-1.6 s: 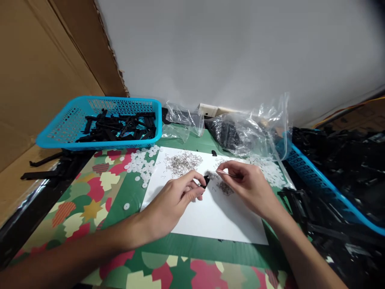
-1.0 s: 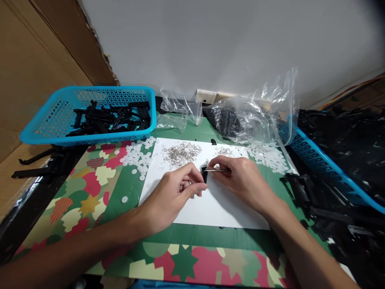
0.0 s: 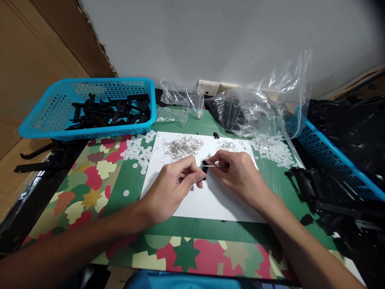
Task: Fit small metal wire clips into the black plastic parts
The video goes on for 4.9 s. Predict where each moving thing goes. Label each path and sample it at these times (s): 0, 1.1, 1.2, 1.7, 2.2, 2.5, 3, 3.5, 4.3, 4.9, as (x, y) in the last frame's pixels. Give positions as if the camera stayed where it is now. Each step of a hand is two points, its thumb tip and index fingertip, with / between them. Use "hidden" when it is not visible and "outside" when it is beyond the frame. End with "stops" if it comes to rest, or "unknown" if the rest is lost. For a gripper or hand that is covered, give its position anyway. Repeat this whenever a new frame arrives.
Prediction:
black plastic part: (205, 169) (206, 169) (206, 169) (206, 168) (207, 169) (207, 170) (209, 169) (216, 176) (346, 203) hidden
thin metal pick tool: (215, 166) (219, 152) (219, 153) (221, 150) (222, 151) (222, 150) (227, 149) hidden hidden hidden
left hand: (205, 171)/(198, 182) (207, 176)/(200, 186) (207, 175)/(200, 186) (205, 175)/(198, 186) (203, 176)/(198, 187) (203, 174)/(197, 186) (204, 173)/(199, 184) (202, 161)/(206, 166) (166, 125)/(175, 129) (132, 121)/(123, 122)
right hand: (214, 166)/(211, 167) (218, 145)/(214, 157) (218, 146)/(214, 158) (215, 149)/(212, 159) (216, 151)/(211, 161) (215, 151)/(211, 162) (224, 147)/(215, 156) (225, 179)/(220, 176) (327, 193)/(336, 187) (288, 192)/(283, 181)

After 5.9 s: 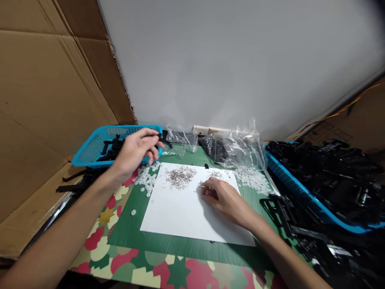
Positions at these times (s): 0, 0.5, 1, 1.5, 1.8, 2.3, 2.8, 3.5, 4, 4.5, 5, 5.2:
black plastic part: (161, 140) (201, 189) (196, 179) (199, 184) (203, 184) (203, 183) (202, 183) (204, 183) (206, 186) (207, 188) (204, 184) (205, 189)
thin metal pick tool: hidden hidden hidden hidden hidden hidden hidden (219, 205) (217, 219) (220, 221) (220, 211) (220, 203)
left hand: (160, 138)/(160, 137) (197, 184)/(191, 182) (190, 175)/(191, 176) (198, 188)/(200, 180) (198, 187)/(204, 186) (200, 191)/(200, 193) (200, 189)/(200, 192) (196, 184)/(201, 182) (198, 188)/(202, 186) (199, 191)/(204, 190) (196, 185)/(202, 186) (197, 186)/(202, 195)
right hand: (209, 194)/(207, 198) (209, 184)/(209, 188) (214, 184)/(213, 180) (209, 191)/(207, 191) (212, 192)/(205, 187) (208, 194)/(205, 194) (205, 193)/(204, 196) (211, 197)/(206, 196) (213, 201)/(204, 199) (210, 203)/(203, 199) (209, 198)/(205, 187) (218, 194)/(210, 188)

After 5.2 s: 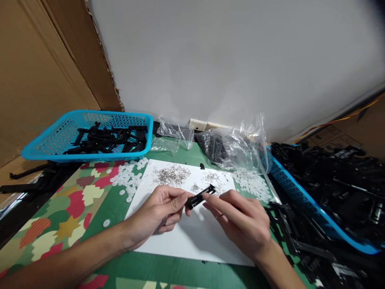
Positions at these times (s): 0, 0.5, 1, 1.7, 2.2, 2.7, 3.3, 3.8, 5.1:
black plastic part: (200, 197) (195, 202) (193, 206) (190, 210) (189, 212) (196, 202) (164, 167) (169, 166) (181, 177)
thin metal pick tool: (218, 217) (212, 216) hidden hidden (201, 197) (235, 182) hidden hidden hidden
left hand: (190, 194)/(195, 203) (190, 209)/(189, 197) (190, 210)/(190, 208) (188, 212)/(189, 219) (186, 212)/(188, 223) (188, 205)/(188, 201) (167, 170)/(161, 164) (172, 178)/(173, 176) (182, 188)/(183, 199)
right hand: (216, 203)/(206, 196) (209, 205)/(199, 203) (214, 193)/(210, 191) (194, 198)/(198, 202) (194, 202)/(194, 207) (223, 186)/(222, 187) (183, 190)/(181, 192) (186, 189)/(183, 193) (188, 194)/(185, 195)

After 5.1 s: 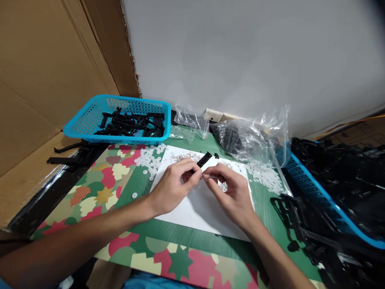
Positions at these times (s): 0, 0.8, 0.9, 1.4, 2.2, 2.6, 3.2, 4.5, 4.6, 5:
black plastic part: (202, 162) (209, 185) (209, 186) (209, 187) (208, 185) (209, 184) (209, 183) (212, 181) (210, 181) (213, 189)
thin metal pick tool: hidden (220, 176) (220, 178) (218, 179) (218, 181) (229, 168) (221, 170) (224, 170) (237, 167) hidden
left hand: (203, 172)/(203, 181) (212, 196)/(208, 193) (212, 199)/(208, 195) (211, 200)/(207, 197) (209, 196)/(205, 195) (209, 196)/(205, 196) (210, 196)/(204, 198) (211, 187)/(201, 189) (210, 185)/(202, 185) (206, 178)/(207, 182)
right hand: (207, 178)/(205, 179) (220, 180)/(216, 184) (220, 182)/(215, 185) (219, 181)/(214, 186) (216, 182)/(215, 185) (227, 164)/(216, 170) (217, 162)/(207, 169) (222, 163)/(209, 166) (230, 162)/(215, 165) (219, 192)/(211, 188)

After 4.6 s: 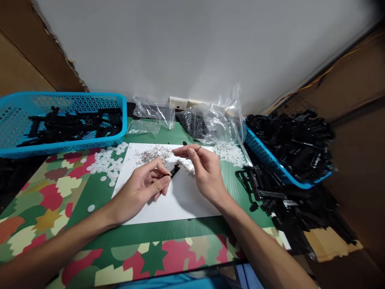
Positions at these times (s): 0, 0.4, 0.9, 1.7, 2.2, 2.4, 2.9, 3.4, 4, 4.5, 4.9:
black plastic part: (174, 171) (175, 179) (279, 192) hidden hidden hidden hidden hidden hidden hidden hidden
black plastic part: hidden hidden hidden hidden hidden hidden (113, 111) (167, 176) (166, 175) (169, 170) (168, 171)
left hand: (172, 175)/(167, 178) (166, 170)/(170, 174) (166, 185)/(175, 189) (102, 123)/(106, 119) (110, 132)/(106, 125) (101, 126)/(102, 119) (118, 123)/(120, 112) (177, 169)/(178, 163) (178, 174)/(178, 173) (175, 171)/(178, 172) (175, 172)/(176, 173)
right hand: (187, 149)/(176, 154) (182, 180)/(175, 178) (268, 182)/(271, 179) (250, 186)/(257, 176) (218, 193)/(213, 192) (211, 183)/(205, 185) (202, 177)/(200, 182) (193, 161)/(194, 166) (178, 171)/(182, 177) (179, 169)/(181, 175) (182, 172)/(179, 173)

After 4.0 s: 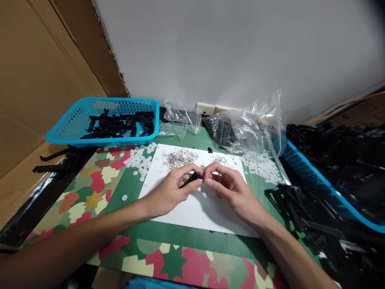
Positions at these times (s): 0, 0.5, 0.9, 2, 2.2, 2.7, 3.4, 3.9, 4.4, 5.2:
black plastic part: (192, 179) (196, 175) (194, 175) (186, 178) (195, 170) (197, 174) (200, 184) (201, 188) (201, 189) (199, 185)
thin metal pick tool: hidden hidden hidden (238, 191) (241, 190) (240, 191) (229, 219) (227, 233) (223, 235) (222, 225)
left hand: (205, 181)/(204, 179) (202, 177)/(203, 178) (203, 178)/(202, 179) (193, 164)/(203, 166) (194, 164)/(194, 157) (203, 181)/(188, 173) (198, 192)/(186, 198) (191, 197)/(190, 210) (192, 200)/(191, 201) (190, 195)/(187, 210)
right hand: (206, 177)/(209, 184) (207, 176)/(207, 182) (209, 179)/(206, 180) (213, 175)/(213, 179) (217, 174)/(218, 178) (210, 178)/(212, 183) (201, 199)/(204, 207) (198, 209)/(203, 217) (202, 207)/(203, 217) (196, 204)/(203, 215)

